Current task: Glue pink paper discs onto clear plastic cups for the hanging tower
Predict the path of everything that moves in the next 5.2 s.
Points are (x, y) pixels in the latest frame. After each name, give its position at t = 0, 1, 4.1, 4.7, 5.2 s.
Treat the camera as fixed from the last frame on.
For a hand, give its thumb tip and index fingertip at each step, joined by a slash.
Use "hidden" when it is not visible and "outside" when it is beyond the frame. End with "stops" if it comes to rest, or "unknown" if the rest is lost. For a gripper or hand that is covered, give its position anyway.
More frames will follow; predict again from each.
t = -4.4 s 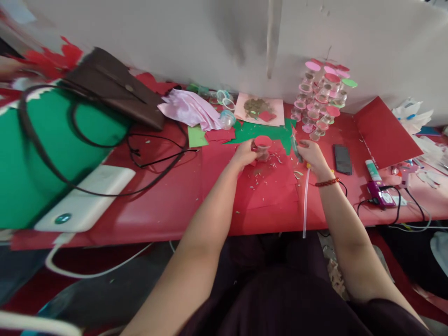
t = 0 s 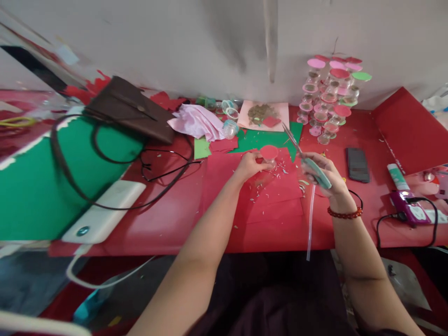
scissors with grey-green handles: (305, 161) (299, 161) (297, 166) (294, 165) (295, 163)
right hand: (300, 166)/(298, 158) (297, 163)/(290, 163) (302, 174)/(298, 163) stops

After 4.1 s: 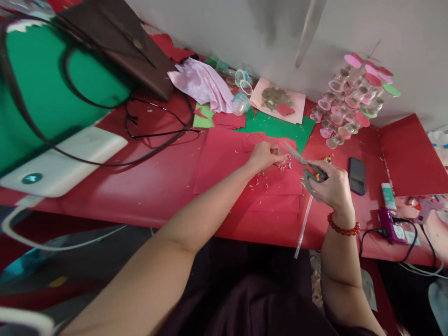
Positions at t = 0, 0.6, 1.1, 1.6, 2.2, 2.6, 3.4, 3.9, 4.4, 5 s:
clear plastic cup stack with a red-pink paper disc: hidden (280, 152) (281, 152) (282, 152) (281, 152) (281, 152) (281, 152) (281, 140) (280, 149) (281, 152)
scissors with grey-green handles: (305, 165) (302, 163) (305, 161) (297, 164) (296, 163) (295, 162) (303, 162) (318, 155) (311, 158) (297, 161)
right hand: (309, 174)/(306, 163) (303, 173)/(302, 162) (303, 173)/(302, 162) (300, 175)/(299, 163) (300, 174)/(299, 161) (299, 174)/(297, 162) (302, 173)/(301, 161) (310, 166)/(312, 156) (306, 167)/(308, 156) (298, 172)/(298, 156)

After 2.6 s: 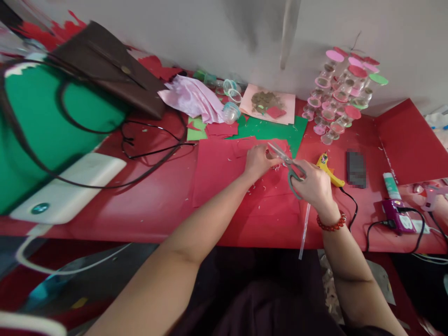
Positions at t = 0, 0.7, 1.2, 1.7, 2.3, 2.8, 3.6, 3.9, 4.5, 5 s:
clear plastic cup stack with a red-pink paper disc: (276, 154) (276, 154) (272, 142) (274, 150) (275, 154) (277, 153) (270, 136) (276, 143) (286, 148) (301, 149)
scissors with grey-green handles: (288, 162) (296, 161) (310, 153) (304, 156) (291, 162) (299, 161) (281, 168) (283, 172) stops
left hand: (283, 160)/(272, 156) (283, 160)/(273, 155) (280, 144)/(279, 143) (282, 157)/(271, 151) (283, 160)/(267, 158) (285, 160)/(269, 157) (271, 138)/(278, 138) (282, 152)/(284, 143) (288, 150)/(291, 152) (286, 151)/(289, 143)
right hand: (295, 174)/(292, 162) (298, 172)/(296, 160) (304, 165)/(306, 154) (300, 166)/(302, 154) (294, 172)/(292, 156) (299, 171)/(298, 160) (282, 172)/(281, 167) (285, 169)/(283, 159) (281, 167)/(285, 151) (291, 163)/(291, 149)

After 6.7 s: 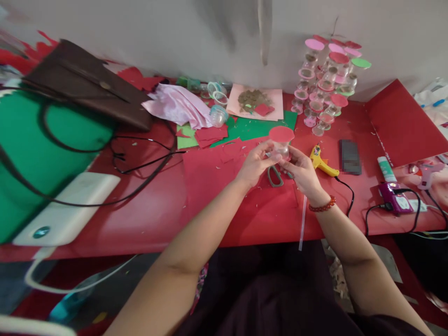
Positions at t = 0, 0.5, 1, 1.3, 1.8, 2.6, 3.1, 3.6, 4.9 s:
clear plastic cup stack with a red-pink paper disc: (280, 146) (278, 153) (282, 154) (281, 154) (281, 150) (277, 145) (283, 156) (279, 155) (281, 160)
left hand: (284, 156)/(281, 148) (282, 157)/(279, 156) (283, 157)/(286, 153) (283, 155)/(284, 153) (280, 153)/(283, 151) (278, 150)/(276, 149) (281, 160)/(285, 154) (283, 166)/(284, 137) (277, 149)/(279, 146)
right hand: (277, 160)/(279, 147) (290, 155)/(293, 134) (291, 157)/(290, 142) (292, 157)/(290, 142) (289, 160)/(289, 137) (320, 148)/(312, 164) (282, 168)/(288, 134) (276, 161)/(275, 159) (281, 160)/(275, 157)

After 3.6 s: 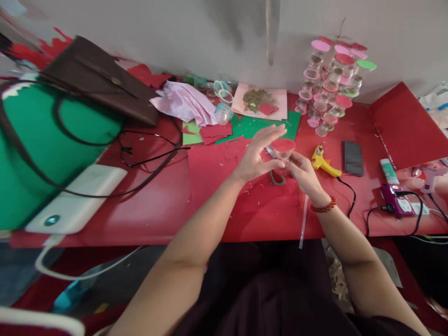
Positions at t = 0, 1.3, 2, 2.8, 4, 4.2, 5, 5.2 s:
clear plastic cup stack with a red-pink paper disc: (282, 154) (284, 159) (282, 159) (281, 158) (288, 151) (298, 145) (284, 136) (277, 132)
left hand: (286, 164)/(288, 136) (280, 147)/(282, 144) (276, 143)/(277, 149) (276, 147)/(277, 151) (270, 138)/(271, 134) (291, 166)/(288, 143) unknown
right hand: (279, 159)/(278, 158) (284, 159)/(278, 156) (282, 160)/(276, 157) (282, 163)/(278, 157) (289, 155)/(285, 148) (294, 149)/(291, 142) (291, 152)/(293, 137) (295, 149)/(295, 146)

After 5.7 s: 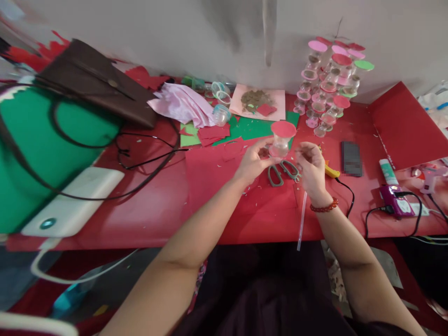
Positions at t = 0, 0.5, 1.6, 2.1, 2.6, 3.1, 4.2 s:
clear plastic cup stack with a red-pink paper disc: (281, 140) (275, 136) (290, 156) (291, 155) (291, 155) (290, 152) (299, 151)
left hand: (282, 160)/(278, 143) (279, 155)/(272, 138) (281, 167)/(287, 156) (282, 167)/(290, 158) (282, 166)/(290, 158) (280, 157)/(285, 152) (272, 144)/(267, 139)
right hand: (295, 150)/(299, 149) (292, 150)/(293, 154) (301, 149)/(297, 146) (304, 149)/(299, 145) (304, 149)/(300, 144) (303, 149)/(304, 145) (291, 153)/(298, 138)

